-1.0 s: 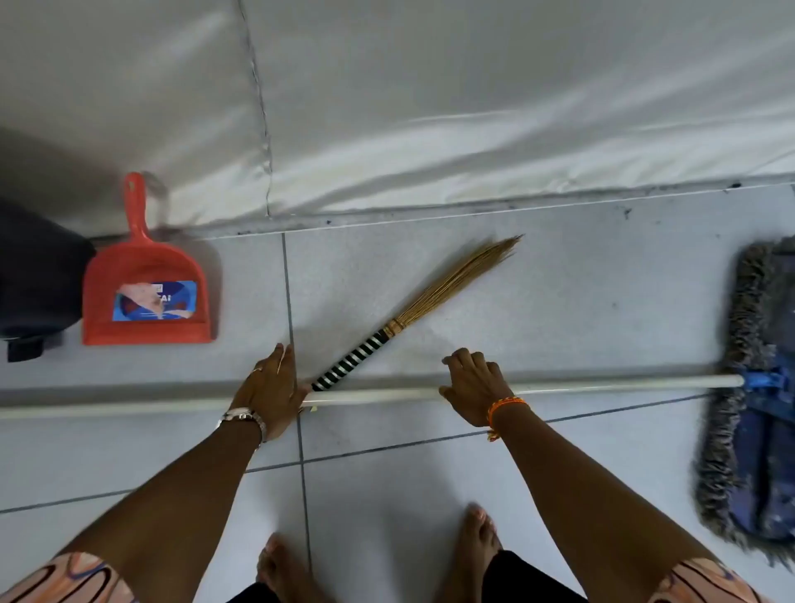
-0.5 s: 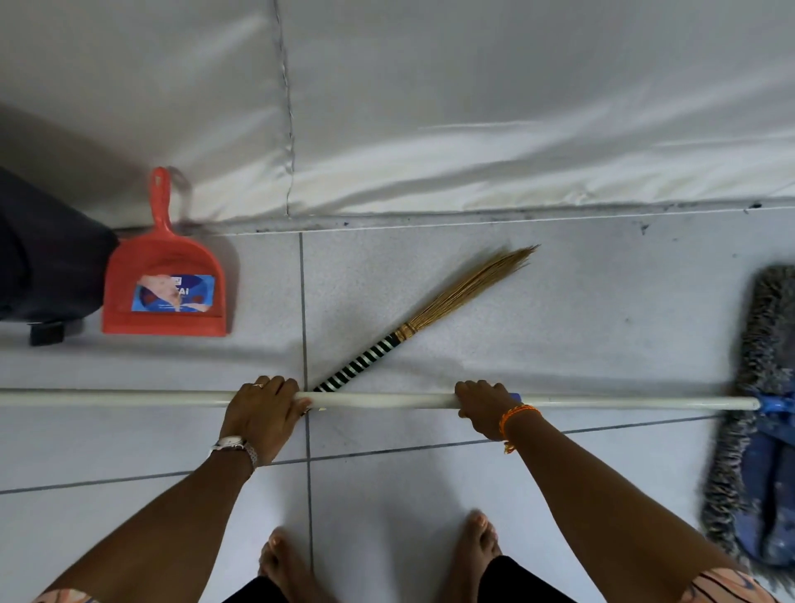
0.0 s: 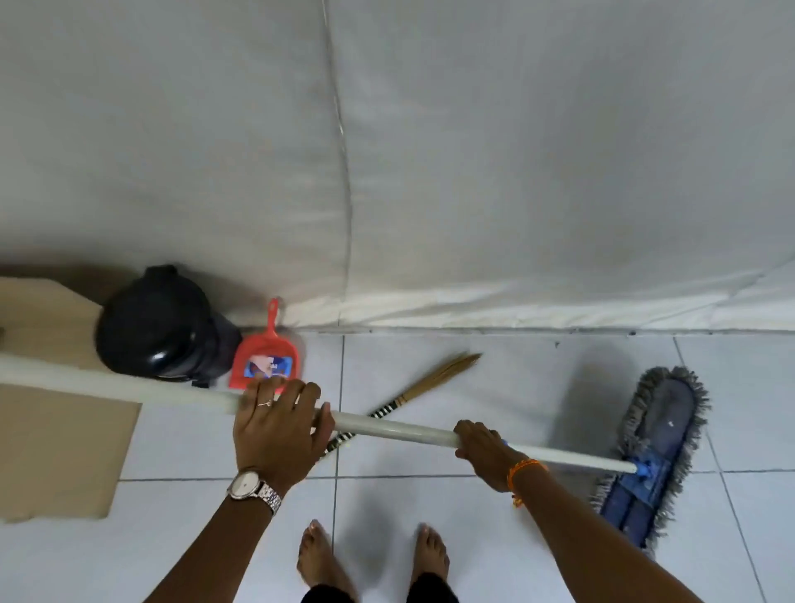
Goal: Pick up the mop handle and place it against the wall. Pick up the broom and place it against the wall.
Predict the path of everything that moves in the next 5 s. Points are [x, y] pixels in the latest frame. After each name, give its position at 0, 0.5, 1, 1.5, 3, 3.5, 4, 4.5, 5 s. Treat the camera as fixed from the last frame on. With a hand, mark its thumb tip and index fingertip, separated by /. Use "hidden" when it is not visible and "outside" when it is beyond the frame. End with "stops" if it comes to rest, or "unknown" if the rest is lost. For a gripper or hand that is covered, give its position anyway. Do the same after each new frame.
blue flat mop with long white handle: [478, 444] [361, 376] outside outside outside outside outside stops
right hand: [462, 445]/[462, 440] [343, 384]/[352, 388] outside outside outside outside outside outside/[4, 564] [299, 460]/[318, 416]

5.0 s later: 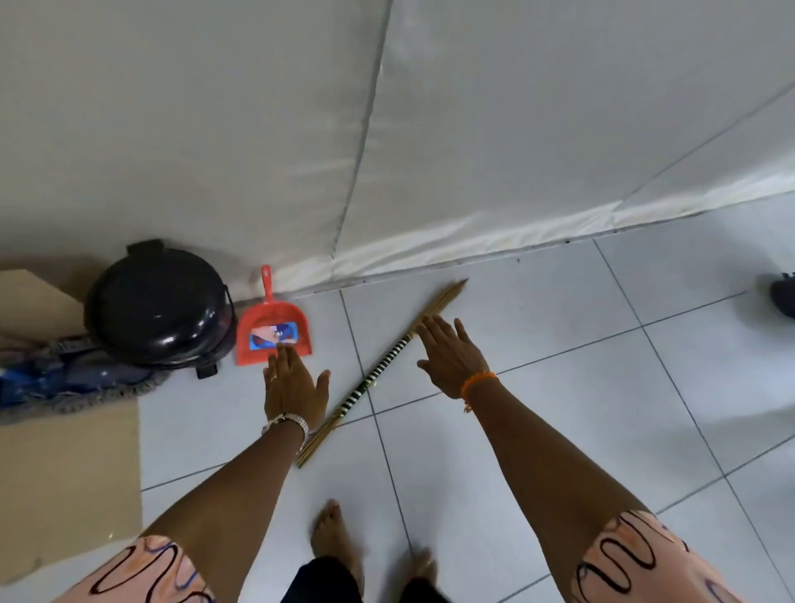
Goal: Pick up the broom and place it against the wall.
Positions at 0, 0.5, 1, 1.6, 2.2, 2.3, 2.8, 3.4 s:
straw broom with striped handle: [388, 359] [388, 359] [384, 373] [392, 298] [199, 263] outside hidden outside
left hand: [323, 369]/[283, 345] [354, 401]/[336, 385] [352, 418]/[342, 409] [343, 296]/[307, 278] unknown
right hand: [419, 357]/[421, 319] [404, 367]/[398, 344] [398, 362]/[390, 356] [430, 295]/[418, 288] [294, 312]/[276, 278] [96, 410]/[65, 351] unknown

